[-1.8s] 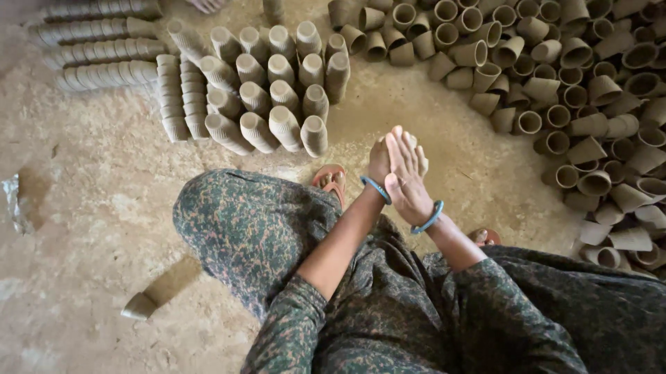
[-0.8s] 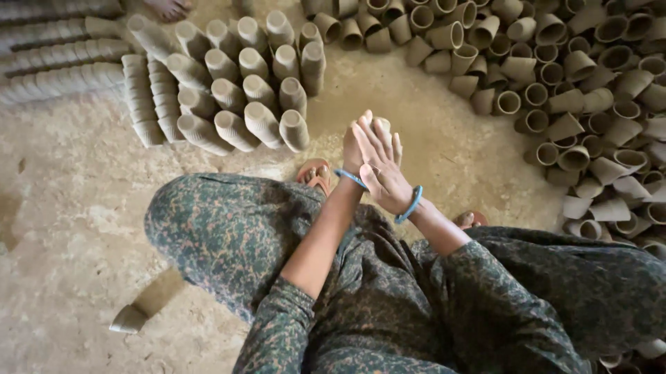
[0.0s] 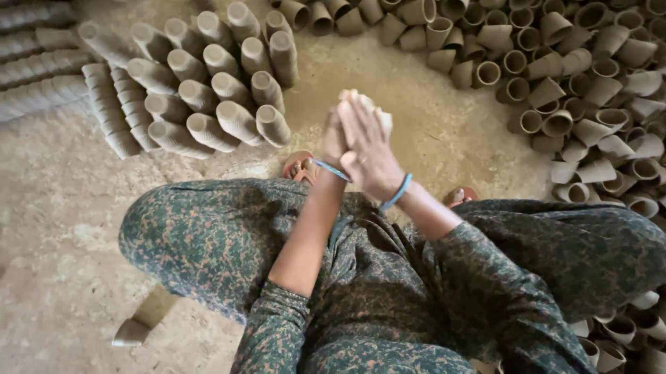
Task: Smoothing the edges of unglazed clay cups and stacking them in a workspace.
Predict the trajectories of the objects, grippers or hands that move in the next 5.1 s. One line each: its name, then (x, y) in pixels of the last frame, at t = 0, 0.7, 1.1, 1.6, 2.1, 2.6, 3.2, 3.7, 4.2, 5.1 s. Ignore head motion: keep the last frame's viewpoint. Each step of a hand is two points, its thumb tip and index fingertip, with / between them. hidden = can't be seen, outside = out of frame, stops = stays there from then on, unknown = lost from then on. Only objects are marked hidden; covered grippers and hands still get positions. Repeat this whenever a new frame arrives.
ribbed clay cup: (379, 121) (380, 119) (362, 106) (360, 111) (349, 115) (293, 97) (291, 109) stops
brown sandpaper piece: hidden (391, 101) (430, 104) (467, 107) (500, 110) (518, 182) (501, 153) (488, 132) (476, 252) (466, 350)
left hand: (340, 96)/(362, 104) (353, 103)/(367, 123) (356, 110)/(365, 114) (358, 119)/(362, 124) (340, 106)/(340, 102) (303, 99)/(304, 97) (366, 85)/(365, 86) (451, 113)/(456, 114) (221, 40)/(210, 39) (279, 28)/(294, 30)
right hand: (346, 153)/(349, 104) (403, 99)/(391, 68) (365, 122)/(376, 81) (370, 116)/(376, 86) (536, 102)/(531, 110) (585, 199)/(588, 189) (524, 155)/(506, 134) (483, 144)/(492, 103) unknown

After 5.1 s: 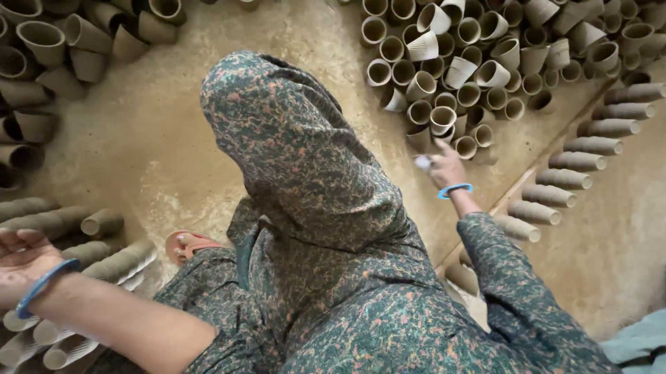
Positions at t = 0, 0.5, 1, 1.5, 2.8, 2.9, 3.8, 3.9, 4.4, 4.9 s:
ribbed clay cup: (419, 139) (393, 129) (320, 148) (140, 195) (180, 208) (179, 201) (185, 196) (181, 203) (183, 193) (177, 211)
brown sandpaper piece: (424, 163) (387, 142) (396, 22) (153, 214) (126, 197) (159, 258) (162, 218) (150, 194) (149, 231) (170, 181)
right hand: (432, 162)/(428, 153) (389, 146)/(395, 141) (402, 46)/(402, 18) (186, 202)/(144, 201) (110, 228)/(99, 185) (166, 271)/(66, 231) (160, 242)/(101, 209) (138, 217)/(118, 192) (137, 249)/(77, 210) (126, 171)/(136, 174)

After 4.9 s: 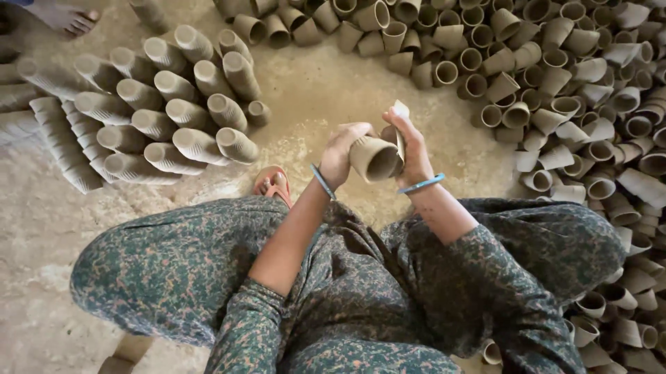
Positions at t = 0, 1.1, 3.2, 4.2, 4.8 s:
ribbed clay cup: (374, 158) outside (456, 149) stops
ribbed clay cup: hidden hidden (480, 306) (501, 140) (416, 54)
brown sandpaper piece: (394, 143) (387, 161) (456, 295) (476, 202) hidden
left hand: (363, 130)/(370, 144) outside (349, 16)/(352, 18) (476, 97)/(487, 104) (434, 61)/(440, 80)
right hand: (395, 113)/(386, 118) (371, 147)/(376, 123) (445, 291)/(458, 300) (454, 215)/(493, 164) outside

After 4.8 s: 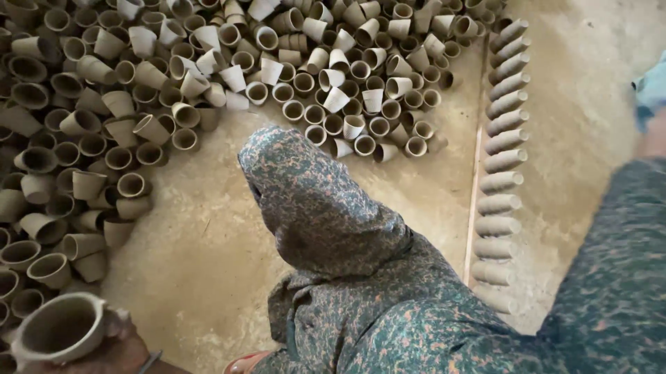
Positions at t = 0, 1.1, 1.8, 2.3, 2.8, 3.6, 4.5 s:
ribbed clay cup: (62, 330) hidden (185, 296) (193, 307) (195, 309) (198, 311) (164, 306)
brown sandpaper piece: hidden (198, 295) (199, 279) (202, 309) (200, 340) (198, 314) (155, 274)
left hand: (76, 299)/(103, 285) (166, 269)/(188, 252) (162, 291)/(178, 283) (184, 288)/(175, 283) (190, 292)/(175, 278) (181, 285)/(169, 283) (124, 318)/(147, 302)
right hand: (492, 26)/(519, 5) (213, 350)/(140, 351) (171, 295)/(151, 254) (179, 327)/(126, 300) (193, 345)/(128, 339) (179, 329)/(117, 317) (117, 287)/(101, 265)

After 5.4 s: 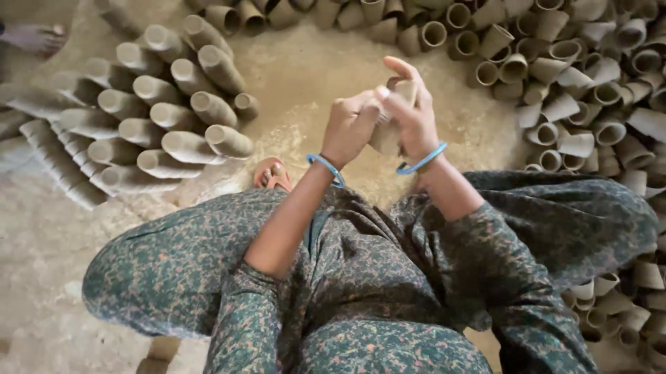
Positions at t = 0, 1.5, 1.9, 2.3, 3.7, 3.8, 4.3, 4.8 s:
ribbed clay cup: (383, 125) hidden hidden hidden hidden hidden hidden (254, 98)
ribbed clay cup: (582, 316) (582, 316) (582, 316) (585, 272) (527, 131) (520, 128) (533, 123) (556, 115)
brown sandpaper piece: (395, 112) outside (485, 270) (480, 253) (506, 220) (567, 181) (484, 142) (424, 144)
left hand: (375, 102)/(382, 104) (243, 79)/(242, 70) (266, 73)/(265, 62) (271, 68)/(271, 58) (476, 148)/(484, 81) (450, 138)/(454, 94) (475, 146)/(494, 129) (408, 100)/(408, 110)
right hand: (381, 92)/(387, 62) outside (468, 269)/(483, 275) (477, 255)/(486, 254) (484, 227)/(531, 169) (487, 211)/(535, 155) (417, 189)/(405, 166) (420, 111)/(423, 68)

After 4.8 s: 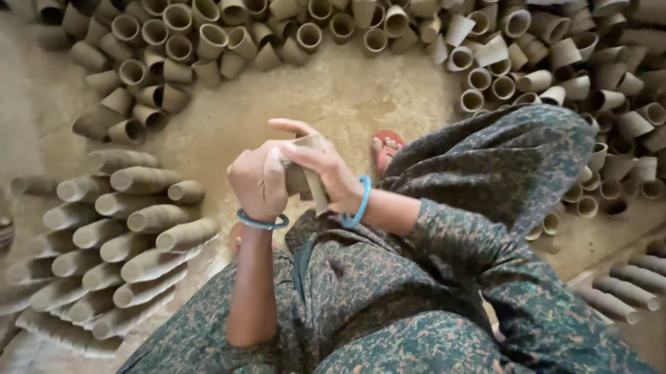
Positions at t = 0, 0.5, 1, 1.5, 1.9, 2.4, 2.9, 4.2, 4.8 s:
ribbed clay cup: (296, 179) (280, 172) (277, 190) (276, 179) (275, 182) (273, 185) (168, 187) hidden (166, 158)
brown sandpaper piece: (310, 179) (294, 166) (237, 154) (313, 173) (285, 209) (312, 173) (334, 156) hidden (453, 206)
left hand: (276, 149)/(286, 153) (279, 158)/(285, 156) (279, 156)/(284, 156) (256, 156)/(276, 163) (270, 155)/(276, 150) (266, 159)/(270, 160) (190, 178)/(190, 175) (182, 165)/(173, 166) (200, 124)/(185, 120)
right hand: (284, 159)/(272, 117) (269, 176)/(255, 135) (254, 204)/(232, 135) (284, 138)/(284, 123) (270, 207)/(232, 149) (281, 133)/(261, 148) (335, 125)/(315, 125) unknown

